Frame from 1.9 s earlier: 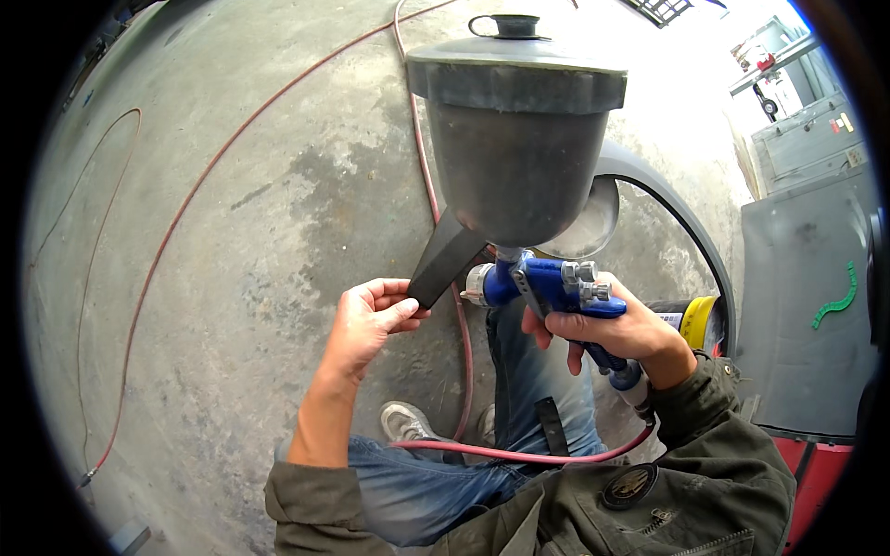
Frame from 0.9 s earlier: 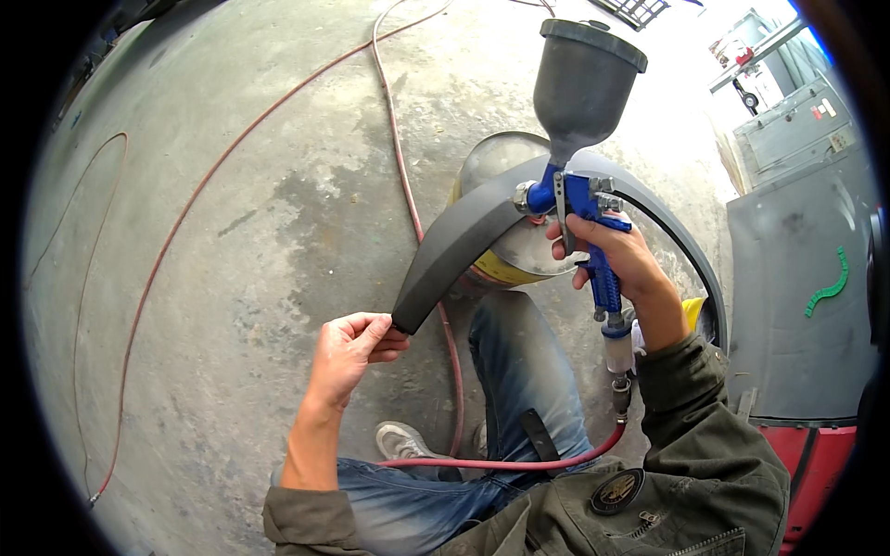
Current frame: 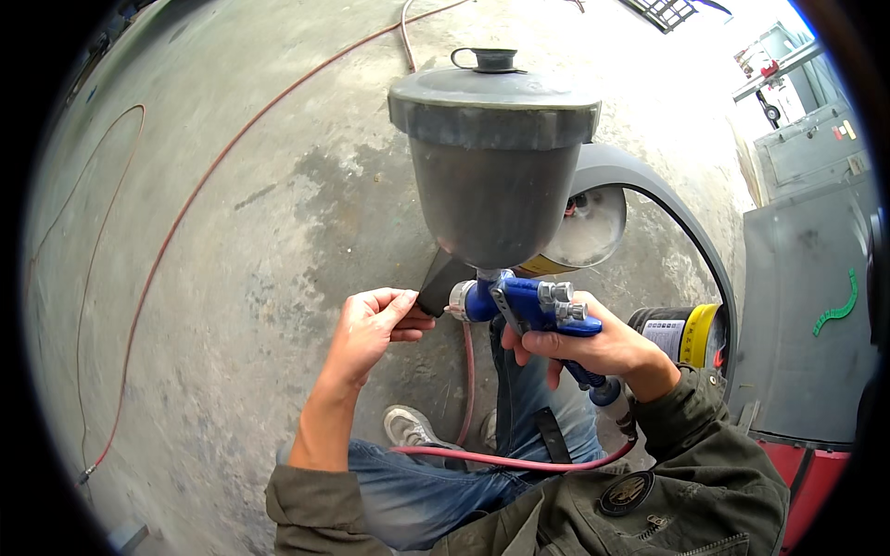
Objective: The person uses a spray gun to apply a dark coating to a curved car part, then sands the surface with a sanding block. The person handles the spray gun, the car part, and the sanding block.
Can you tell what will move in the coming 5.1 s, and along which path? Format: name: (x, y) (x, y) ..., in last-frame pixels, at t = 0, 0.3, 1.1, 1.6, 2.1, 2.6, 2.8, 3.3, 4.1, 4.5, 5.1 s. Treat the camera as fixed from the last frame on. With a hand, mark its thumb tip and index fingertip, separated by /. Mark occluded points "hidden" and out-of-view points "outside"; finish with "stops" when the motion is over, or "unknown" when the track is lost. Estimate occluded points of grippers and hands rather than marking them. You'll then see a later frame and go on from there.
blue spray gun with grey cup: (498, 257) (497, 262) (499, 263) (501, 264) (454, 268) (478, 245) (522, 243) (533, 195) (578, 204) (605, 212) (632, 243)
curved dark fender flare: (605, 163) (605, 165) (605, 165) (611, 167) (664, 164) (639, 147) (621, 160) (614, 158) (648, 170) (670, 187) (670, 187)
red air hose: (521, 464) (520, 464) (521, 463) (524, 465) (542, 469) (537, 469) (472, 480) (484, 475) (541, 466) (544, 464) (564, 442)
left hand: (412, 292)/(425, 302) (414, 291)/(426, 303) (416, 291)/(426, 301) (417, 292)/(427, 301) (413, 291)/(425, 305) (418, 279)/(425, 297) (450, 266)/(449, 292) (455, 264)/(456, 260) (442, 278)/(438, 285) (452, 288)/(422, 253) (540, 260)/(544, 193)
right hand: (526, 342)/(510, 330) (523, 347)/(508, 339) (528, 348)/(513, 341) (528, 350)/(511, 339) (505, 354)/(485, 339) (516, 333)/(500, 324) (542, 329)/(527, 315) (560, 283)/(544, 268) (583, 288)/(565, 277) (611, 290)/(589, 277) (633, 309)/(610, 293)

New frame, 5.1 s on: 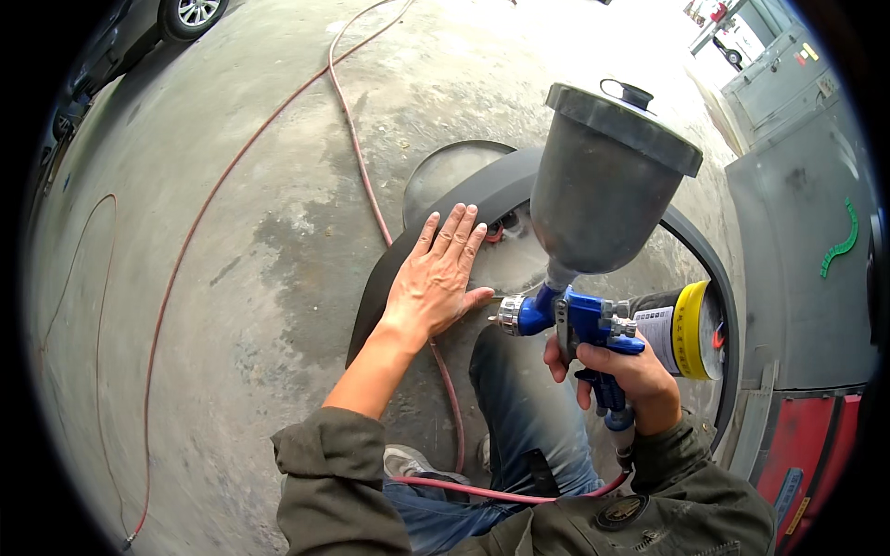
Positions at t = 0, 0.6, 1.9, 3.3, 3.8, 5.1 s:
blue spray gun with grey cup: (573, 271) (544, 265) (411, 317) (400, 322) (449, 293) (471, 250)
curved dark fender flare: (535, 167) (535, 167) (541, 176) (601, 168) (559, 166) (544, 167)
red air hose: (515, 496) (506, 502) (481, 525) (517, 518) (449, 530) (459, 503)
left hand: (489, 297)/(478, 226) (408, 419)/(391, 358) (360, 367)/(376, 350) (394, 378)/(389, 364) (406, 362)/(400, 355) (415, 341)/(409, 333)
right hand: (579, 349)/(557, 330) (560, 342)/(535, 325) (449, 401)/(442, 384) (456, 405)/(438, 380) (478, 380)/(468, 366) (498, 322)/(490, 320)

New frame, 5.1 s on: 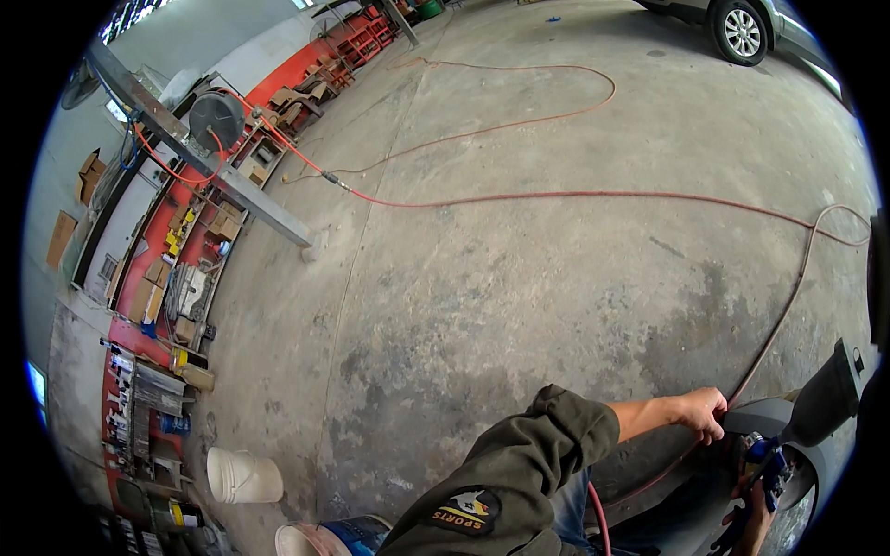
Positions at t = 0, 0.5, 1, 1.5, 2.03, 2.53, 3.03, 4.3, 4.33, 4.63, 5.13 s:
blue spray gun with grey cup: (790, 438) (790, 440) (790, 443) (790, 445) (791, 448) (789, 452) (796, 465) (787, 461) (786, 462) (794, 468) (785, 474)
curved dark fender flare: (818, 452) (818, 453) (819, 453) (819, 453) (823, 451) (830, 463) hidden (828, 460) (828, 460) (814, 425) (811, 426)
red air hose: (599, 514) (600, 517) (601, 518) (602, 518) (604, 518) (630, 539) (632, 538) (647, 537) stops
left hand: (718, 436)/(719, 430) (718, 437)/(720, 430) (718, 437)/(719, 430) (718, 436)/(721, 430) (715, 437)/(713, 434) (706, 431)/(702, 430) (715, 414)/(704, 426) (706, 421)/(700, 422) (706, 420)/(700, 421) (712, 412)/(701, 418) (705, 421)/(702, 422)

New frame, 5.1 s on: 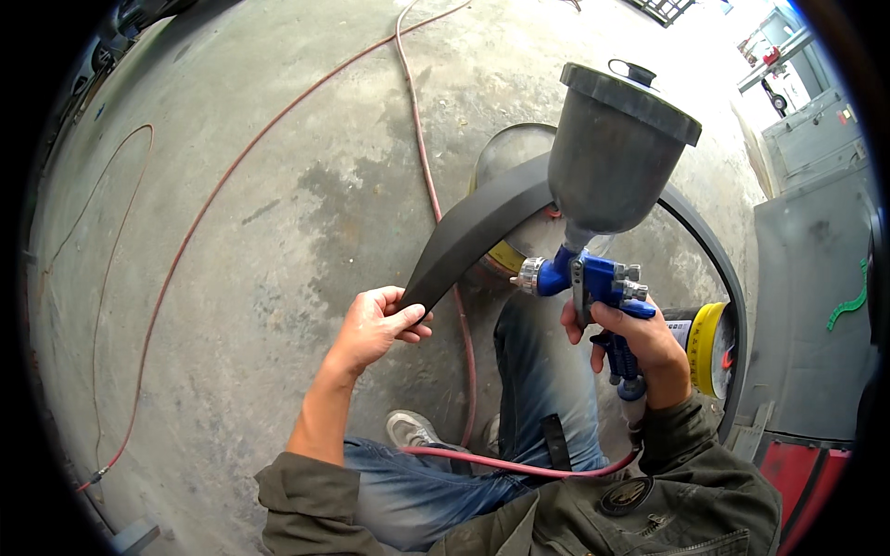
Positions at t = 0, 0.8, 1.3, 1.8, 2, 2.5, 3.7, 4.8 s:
blue spray gun with grey cup: (584, 236) (575, 251) (591, 251) (614, 259) (605, 258) (598, 261) (597, 261) (602, 237)
curved dark fender flare: (545, 178) (532, 184) (573, 160) stops
red air hose: (521, 467) (514, 467) (523, 457) stops
left hand: (422, 306)/(424, 305) (423, 326)/(417, 291) (472, 295)/(455, 226) (533, 251)/(527, 189) (482, 293)/(477, 225) (521, 264)/(505, 200) (537, 273)/(536, 208) (418, 392)/(411, 339)
right hand: (593, 308)/(573, 294) (584, 320)/(565, 302) (596, 320)/(578, 301) (613, 323)/(593, 307) (606, 323)/(588, 305) (601, 326)/(581, 308) (599, 326)/(577, 310) (606, 300)/(585, 283)

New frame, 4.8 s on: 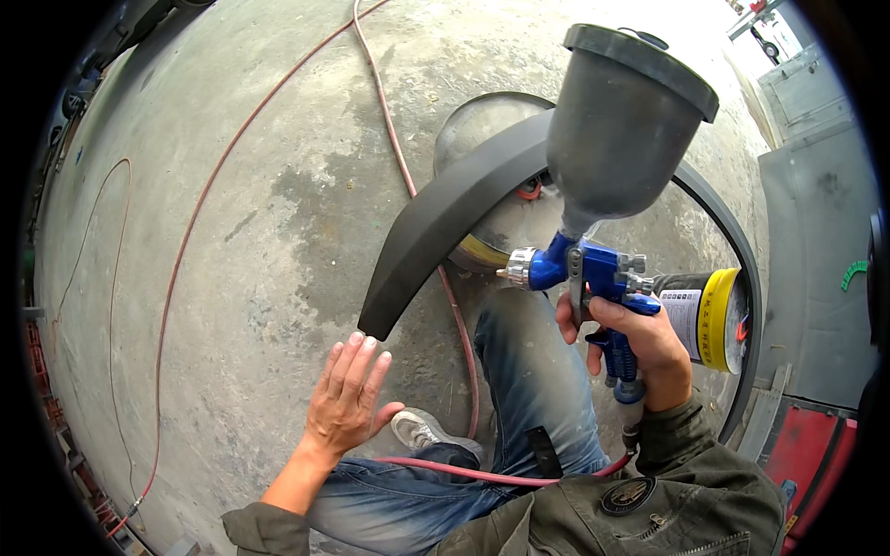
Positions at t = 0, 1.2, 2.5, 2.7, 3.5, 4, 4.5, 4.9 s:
blue spray gun with grey cup: (584, 225) (526, 191) (607, 178) (580, 235) (398, 405) outside outside outside
red air hose: (508, 480) (502, 477) (448, 517) (458, 555) (471, 510) (422, 555) (417, 541) (396, 541)
left hand: (401, 406)/(384, 355) (412, 327)/(379, 277) outside outside outside (206, 546)/(209, 532) outside outside
right hand: (592, 305)/(569, 280) (510, 296)/(500, 275) (593, 252)/(574, 251) (560, 355)/(555, 284) (336, 494)/(375, 430) outside outside outside

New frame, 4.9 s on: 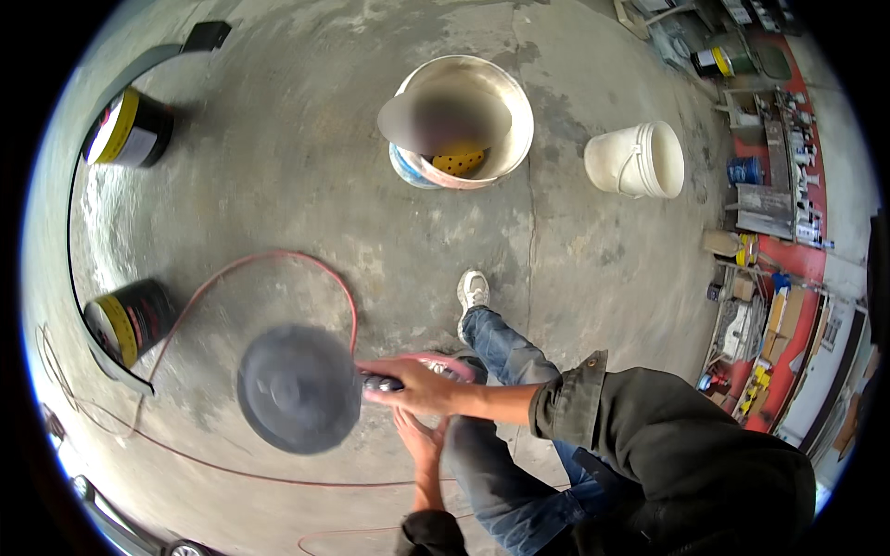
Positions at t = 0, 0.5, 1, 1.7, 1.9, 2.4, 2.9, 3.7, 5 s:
blue spray gun with grey cup: (317, 386) (327, 264) (404, 231) (399, 213) stops
red air hose: (348, 299) (330, 394) (373, 424) (388, 387) (389, 378) stops
black sanding block: hidden hidden hidden hidden hidden hidden hidden (445, 182) (495, 119)
purple cloth: (444, 129) (444, 129) (444, 129) (444, 129) (444, 129) (444, 129) (436, 140) (432, 148) (444, 114)
left hand: (444, 413)/(408, 395) (393, 426)/(359, 410) (383, 498)/(360, 491) (496, 474)/(488, 475) (492, 456)/(480, 455) (519, 432)/(506, 431) (544, 406)/(539, 403) (551, 397)/(547, 396) (511, 135)/(506, 135)
right hand: (368, 398)/(350, 367) (327, 357)/(316, 347) (397, 278)/(397, 272) (404, 249)/(413, 237) (419, 272)/(416, 258) (456, 119)/(457, 117) (448, 155)/(451, 155) (454, 167)/(453, 167) (521, 123)/(532, 116)

